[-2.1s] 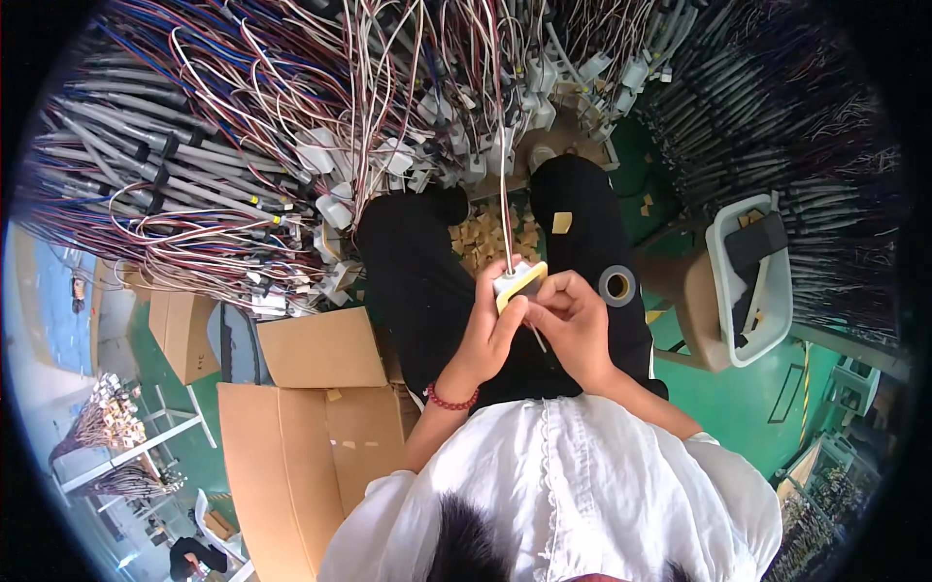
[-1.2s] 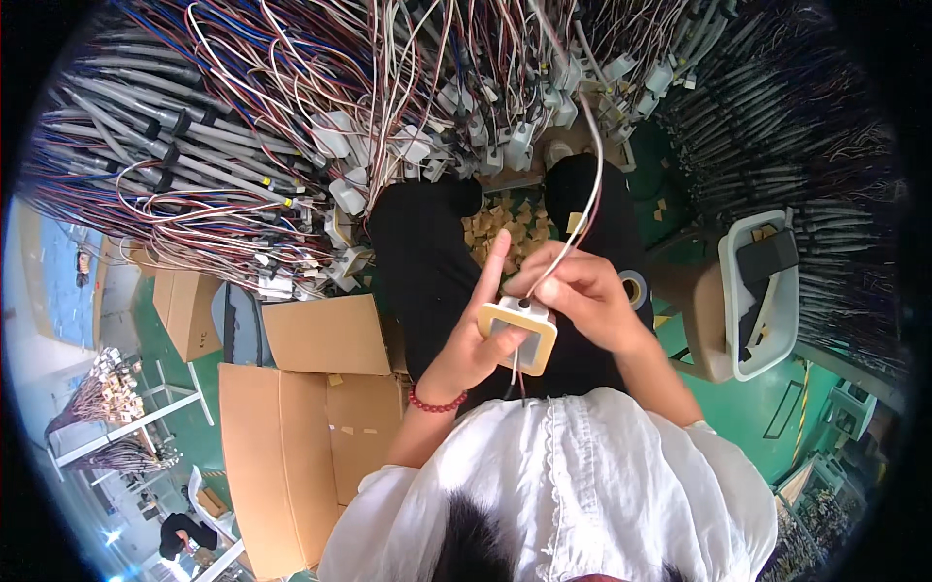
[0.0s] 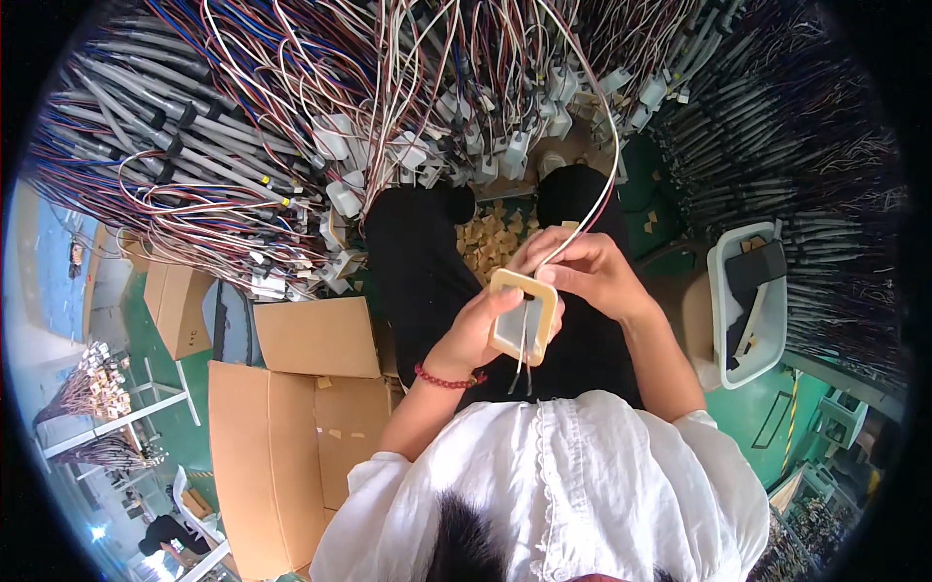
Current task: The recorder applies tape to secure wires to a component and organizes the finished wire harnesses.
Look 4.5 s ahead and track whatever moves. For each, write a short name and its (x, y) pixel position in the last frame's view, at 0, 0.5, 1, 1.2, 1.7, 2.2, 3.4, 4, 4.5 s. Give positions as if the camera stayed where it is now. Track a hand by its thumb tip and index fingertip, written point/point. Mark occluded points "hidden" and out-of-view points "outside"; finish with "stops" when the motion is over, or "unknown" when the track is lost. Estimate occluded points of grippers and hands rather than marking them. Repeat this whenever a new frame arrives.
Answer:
white plastic cover with tan rim and attached wires: (521, 316) (520, 269) (510, 272) (514, 276) (526, 307) (524, 323) (512, 361) (512, 345) (510, 348)
gray tape roll: (620, 296) (620, 296) (620, 296) (620, 296) (582, 315) (588, 337) (567, 359) (564, 326) (587, 363)
left hand: (514, 281)/(540, 235) (495, 259)/(507, 229) (482, 250)/(512, 241) (489, 255)/(510, 237) (561, 330)/(550, 297) (538, 326)/(537, 276) (527, 369)/(548, 237) (523, 348)/(522, 312) (524, 333)/(520, 296)
right hand: (545, 272)/(532, 268) (547, 300)/(531, 310) (521, 322)/(519, 310) (547, 339)/(550, 304) (571, 344)/(578, 289) (582, 369)/(568, 311) (578, 388)/(530, 343) (565, 366)/(539, 286) (603, 398)/(554, 337)

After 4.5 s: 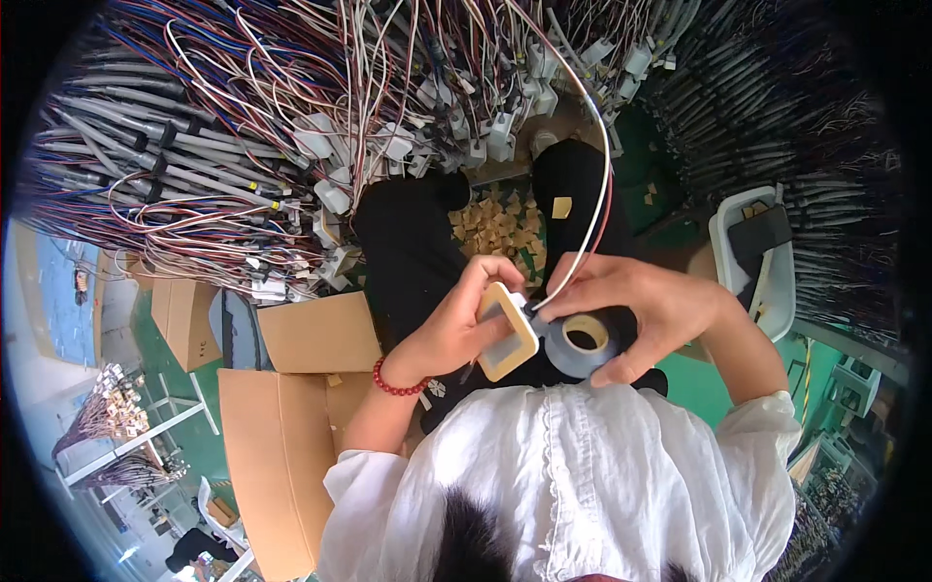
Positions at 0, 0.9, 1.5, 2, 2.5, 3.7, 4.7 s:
white plastic cover with tan rim and attached wires: (505, 332) (499, 311) (500, 337) (501, 318) (491, 329) (498, 344) (495, 314)
gray tape roll: (581, 343) (539, 264) (550, 305) (567, 334) (520, 294) (546, 329) (551, 311)
left hand: (518, 316)/(511, 277) (494, 301)/(480, 298) (506, 317)/(482, 301) (493, 307)/(483, 309) (484, 321)/(476, 320) (480, 333)/(499, 313) (481, 315)/(493, 302)
right hand: (603, 379)/(547, 318) (568, 312)/(542, 299) (566, 341)/(526, 275) (586, 334)/(548, 325) (569, 327)/(560, 300) (543, 350)/(523, 315) (544, 304)/(525, 291)

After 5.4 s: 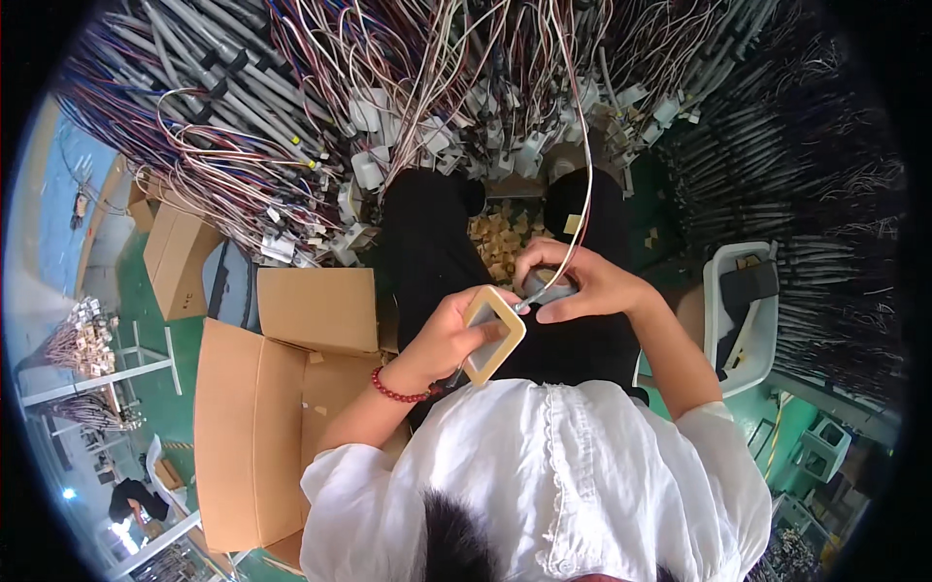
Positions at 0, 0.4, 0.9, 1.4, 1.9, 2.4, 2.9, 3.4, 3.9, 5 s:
white plastic cover with tan rim and attached wires: (491, 333) (508, 310) (521, 236) hidden hidden hidden hidden hidden hidden hidden
gray tape roll: (549, 288) (549, 292) (573, 280) (592, 271) (607, 263) (604, 259) (606, 261) (603, 273) (611, 270) (611, 270)
bunch of white and red wires: (422, 113) (422, 113) (422, 113) (422, 113) (434, 62) (404, 84) (449, 105) (457, 100) (460, 94) (440, 88)
left hand: (507, 330)/(518, 308) (479, 302)/(507, 289) (513, 247)/(503, 187) (472, 163)/(421, 123) (434, 93)/(407, 73) (392, 128)/(412, 137) (447, 140)/(455, 150) (463, 143)/(463, 136) (466, 136)/(464, 141) (374, 324)/(360, 315)
right hand: (542, 322)/(521, 283) (538, 297)/(526, 297) (635, 290)/(627, 300) (602, 266)/(606, 262) (590, 268)/(595, 262) (589, 267)/(594, 261) (589, 269)/(594, 262) (591, 278)/(595, 264) (565, 151)/(570, 119) (506, 242)/(500, 253)

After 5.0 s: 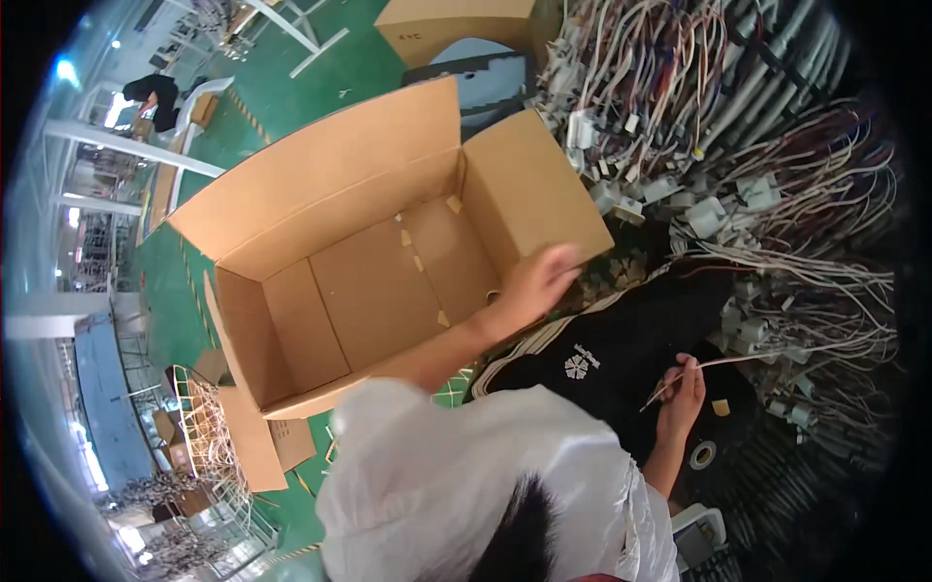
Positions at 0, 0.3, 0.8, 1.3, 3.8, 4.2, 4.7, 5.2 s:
white and red wire pair: (714, 362) (719, 347) (711, 338) (709, 347) hidden hidden hidden hidden
empty open cardboard box: (379, 276) (375, 274) (355, 258) (200, 95) (688, 87) stops
black foam frame with tan backing: (466, 83) (466, 83) (466, 83) (466, 83) (814, 441) hidden outside outside
left hand: (575, 278)/(575, 258) (402, 342)/(432, 367) (352, 340)/(367, 333) (211, 201)/(231, 184) (759, 408)/(785, 402) outside (721, 540)/(741, 533) (702, 559)/(712, 548)
right hand: (695, 360)/(680, 357) (694, 344)/(679, 344) (675, 334)/(661, 342) (675, 337)/(662, 349) (749, 510)/(769, 513) (719, 569)/outside (688, 556)/(703, 549) (684, 557)/(691, 550)

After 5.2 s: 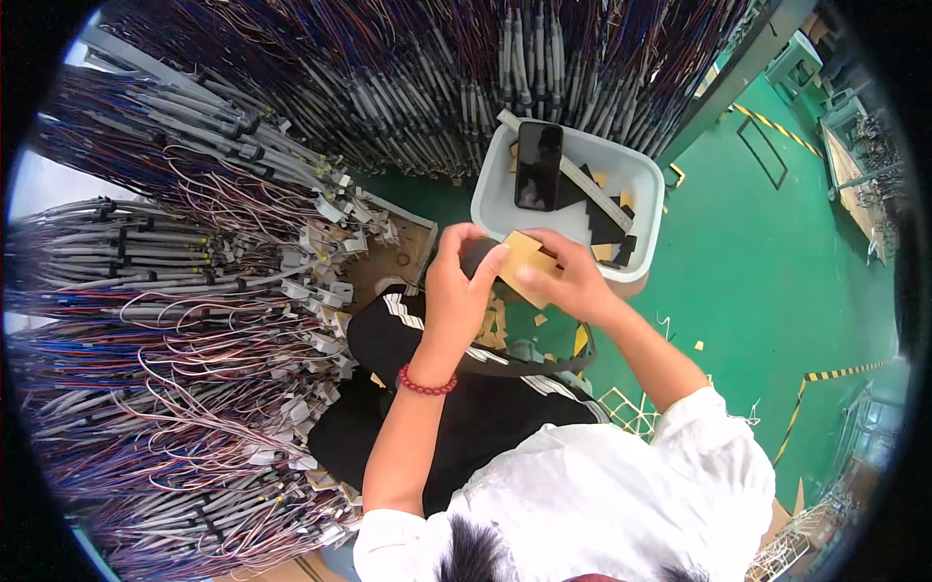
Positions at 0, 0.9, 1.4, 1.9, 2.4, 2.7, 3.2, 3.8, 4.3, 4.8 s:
gray tape roll: (412, 386) (412, 386) (412, 386) (412, 386) (412, 386) (412, 386) (412, 386) (412, 386) (415, 382) (422, 323)
black foam frame with tan backing: (510, 313) (495, 301) (508, 308) (561, 307) (823, 417) (805, 443) (700, 417) (741, 417) hidden hidden
small foam piece with tan backing: (529, 266) (659, 177) (481, 254) (609, 197) (599, 187) (599, 187) (599, 187) hidden hidden hidden
left hand: (500, 248)/(484, 239) (403, 242)/(414, 240) (366, 243)/(384, 238) (355, 265)/(372, 259) (441, 249)/(457, 250) (449, 229)/(443, 223) (427, 330)/(426, 300) (337, 443)/(331, 431) (421, 543)/(418, 539) (528, 532)/(523, 542)
right hand: (523, 274)/(517, 247) (667, 170)/(655, 177) (482, 264)/(470, 232) (610, 189)/(623, 170) (552, 372)/(500, 289) (510, 386)/(493, 379) (721, 438)/(725, 446) (563, 350)/(561, 337) (446, 386)/(387, 366) (430, 333)/(398, 309)

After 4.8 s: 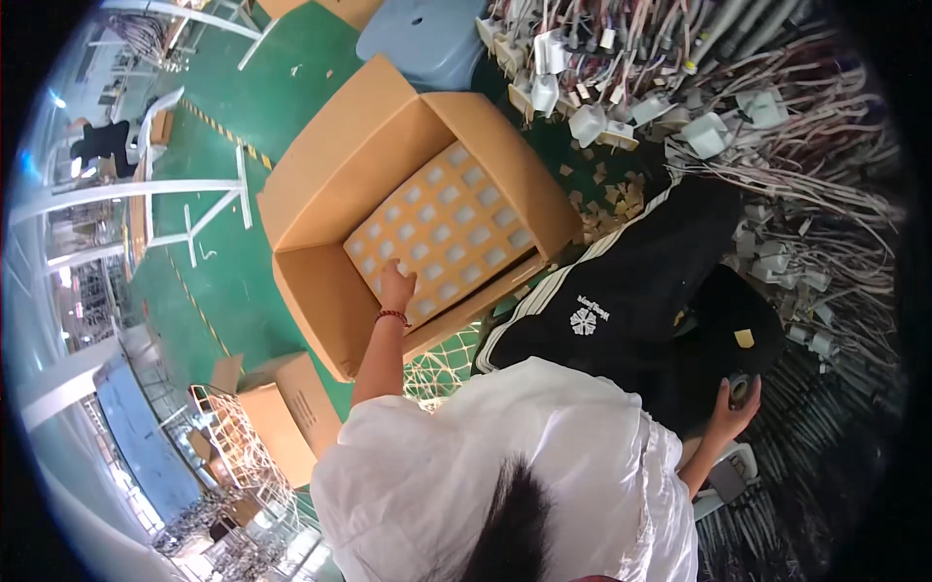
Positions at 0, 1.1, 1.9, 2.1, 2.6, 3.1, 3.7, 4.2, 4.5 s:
molded sheet of white plastic covers: (437, 236) (440, 240) (420, 232) (401, 215) (391, 246) (375, 264) (337, 256) (312, 288) (338, 271)
white plastic cover with tan rim: hidden hidden hidden hidden (359, 184) (338, 210) (440, 178) hidden hidden
white plastic cover with tan rim: hidden hidden hidden hidden hidden hidden (329, 182) (281, 206) (358, 71)
left hand: (416, 274)/(399, 259) (504, 269)/(504, 264) (466, 252)/(458, 237) (377, 219)/(381, 215) (315, 219)/(350, 196) (299, 243)/(347, 225) (253, 263)/(292, 256) (248, 299)/(293, 298) (211, 288)/(249, 290)
right hand: (727, 381)/(758, 374) (730, 397)/(767, 391) (774, 370)/(805, 356) (734, 309)/(759, 279) (399, 245)/(391, 151) (336, 252)/(304, 179) (439, 196)/(446, 130) (315, 225)/(262, 183) (375, 86)/(361, 33)

